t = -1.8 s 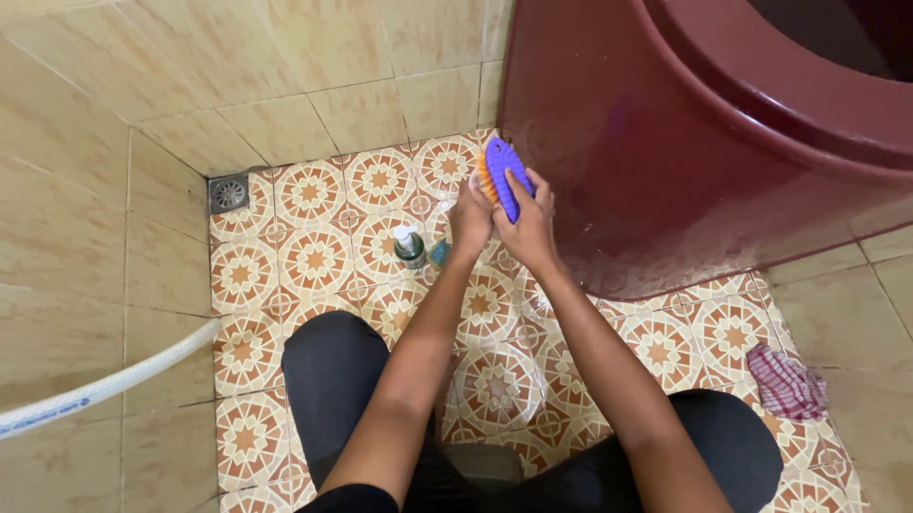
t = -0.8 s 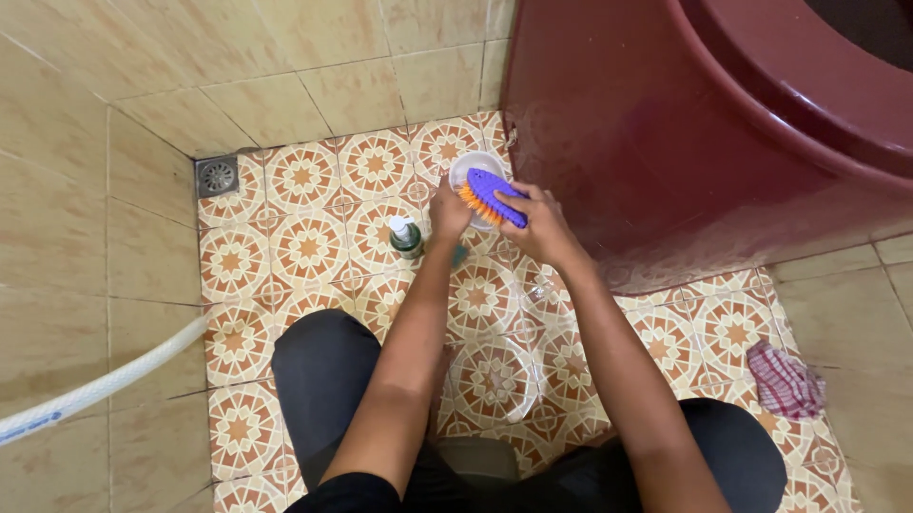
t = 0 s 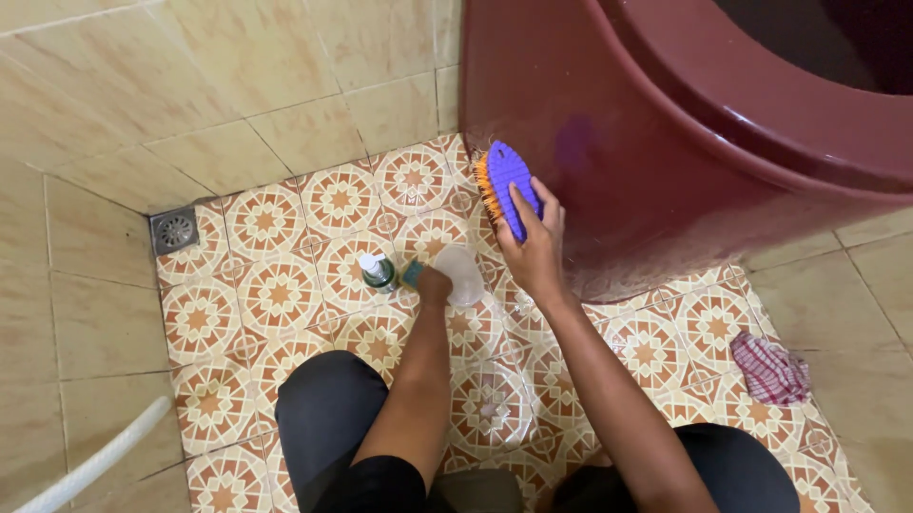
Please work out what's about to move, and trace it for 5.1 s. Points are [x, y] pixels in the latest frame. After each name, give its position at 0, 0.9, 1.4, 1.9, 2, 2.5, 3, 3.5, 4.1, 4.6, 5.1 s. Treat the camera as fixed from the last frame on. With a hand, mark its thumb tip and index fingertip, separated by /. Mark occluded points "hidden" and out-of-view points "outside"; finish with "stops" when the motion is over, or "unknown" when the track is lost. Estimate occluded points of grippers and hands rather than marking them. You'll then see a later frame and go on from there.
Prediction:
purple scrub brush with orange bristles: [505, 188] outside [896, 226] [795, 262] [805, 259] [909, 220] [869, 245] [780, 269] outside outside [912, 221]
small translucent plastic container: [458, 275] [470, 292] stops
left hand: [443, 269]/[440, 270] [690, 206]/[641, 149] [716, 262]/[662, 171] [708, 269]/[661, 177] [708, 270]/[660, 178] [709, 261]/[654, 174] [704, 263]/[657, 176] [702, 261]/[655, 173] [702, 266]/[653, 181] [709, 265]/[657, 179] [713, 269]/[654, 180]
right hand: [502, 224]/[513, 186] [820, 255]/outside [890, 236]/outside [818, 260]/[830, 254] [835, 261]/[842, 252] [911, 231]/outside [896, 249]/[909, 243] [808, 270]/[810, 268] outside outside outside

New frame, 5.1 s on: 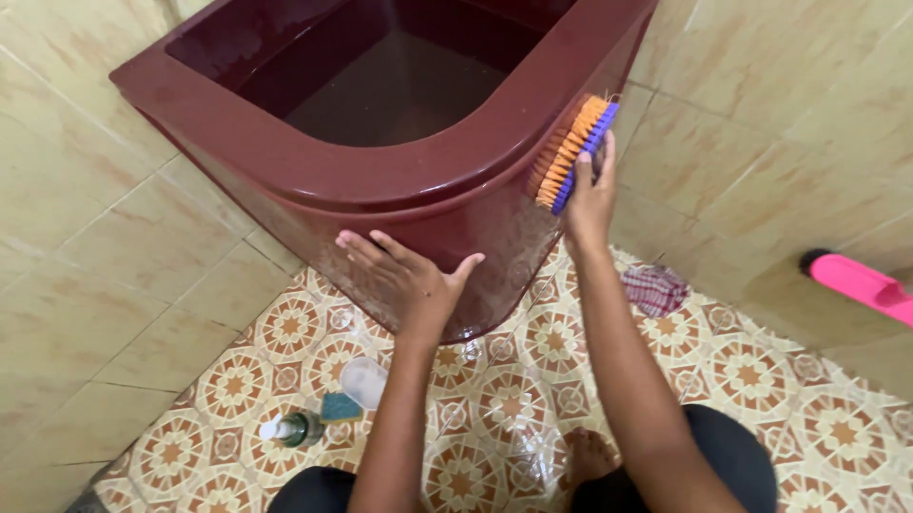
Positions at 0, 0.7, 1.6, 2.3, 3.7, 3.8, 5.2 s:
purple scrub brush with orange bristles: [576, 152] [566, 166] [566, 197] [533, 135] [559, 61] [604, 21] outside
left hand: [484, 256]/[374, 234] [481, 255]/[377, 230] [486, 256]/[379, 231] [499, 190]/[460, 151] [502, 200]/[422, 148] [503, 196]/[423, 148] [502, 183]/[420, 144]
right hand: [585, 152]/[608, 128] [570, 176]/[599, 147] [580, 191]/[596, 168] [521, 150]/[536, 109] [539, 76]/[556, 33] [582, 27]/outside outside

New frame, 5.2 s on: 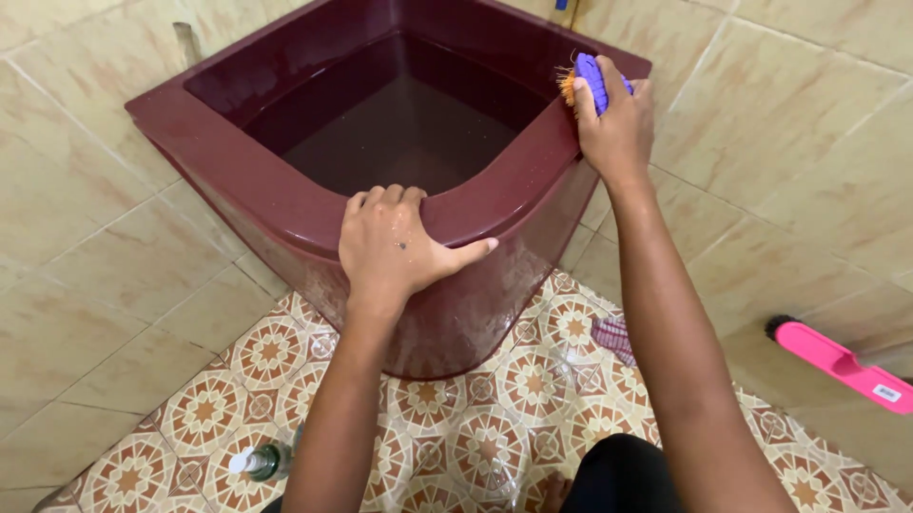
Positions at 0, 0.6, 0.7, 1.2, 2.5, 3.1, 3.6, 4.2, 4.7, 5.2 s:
purple scrub brush with orange bristles: [593, 86] [499, 184] [485, 191] [601, 78] [568, 108] [411, 207] [282, 193] [213, 148] [265, 174] [235, 148]
left hand: [490, 250]/[413, 210] [479, 257]/[407, 222] [475, 255]/[407, 220] [488, 255]/[406, 216] [491, 244]/[410, 213] [437, 237]/[420, 193] [311, 213]/[285, 164] [228, 140]/[214, 119] [284, 174]/[270, 150] [256, 143]/[236, 124]
right hand: [576, 87]/[599, 60] [470, 192]/[499, 150] [451, 207]/[480, 161] [588, 68]/[612, 50] [544, 110]/[568, 78] [430, 233]/[435, 174] [351, 196]/[363, 180] [332, 210]/[372, 195] [349, 216]/[373, 200] [362, 203]/[382, 200]

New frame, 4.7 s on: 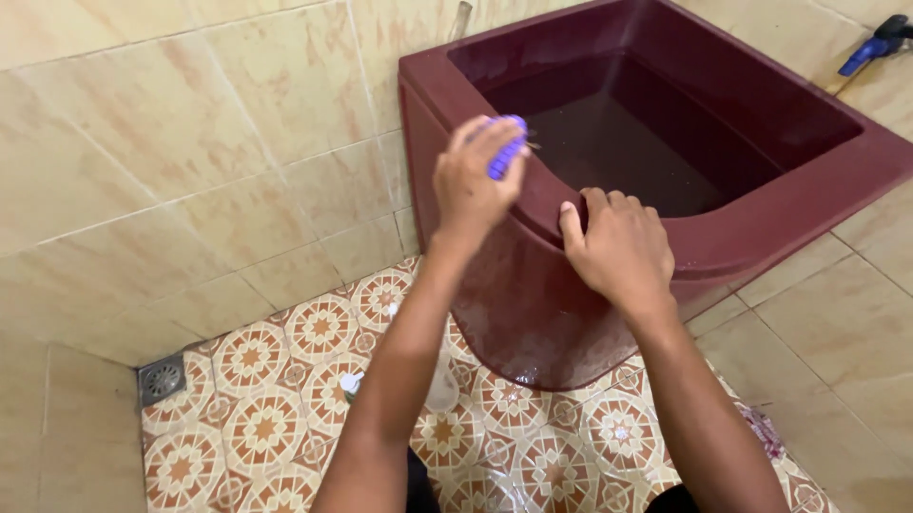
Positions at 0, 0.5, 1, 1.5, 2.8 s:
purple scrub brush with orange bristles: [505, 147] [483, 117] [615, 231] [696, 260] [825, 183]
left hand: [520, 151]/[519, 127] [501, 117]/[493, 97] [589, 230]/[612, 190] [667, 229]/[661, 179] [665, 224]/[644, 223]
right hand: [568, 207]/[589, 199] [578, 199]/[593, 202] [616, 261]/[613, 218] [662, 297]/[699, 242] [821, 184]/[846, 162]

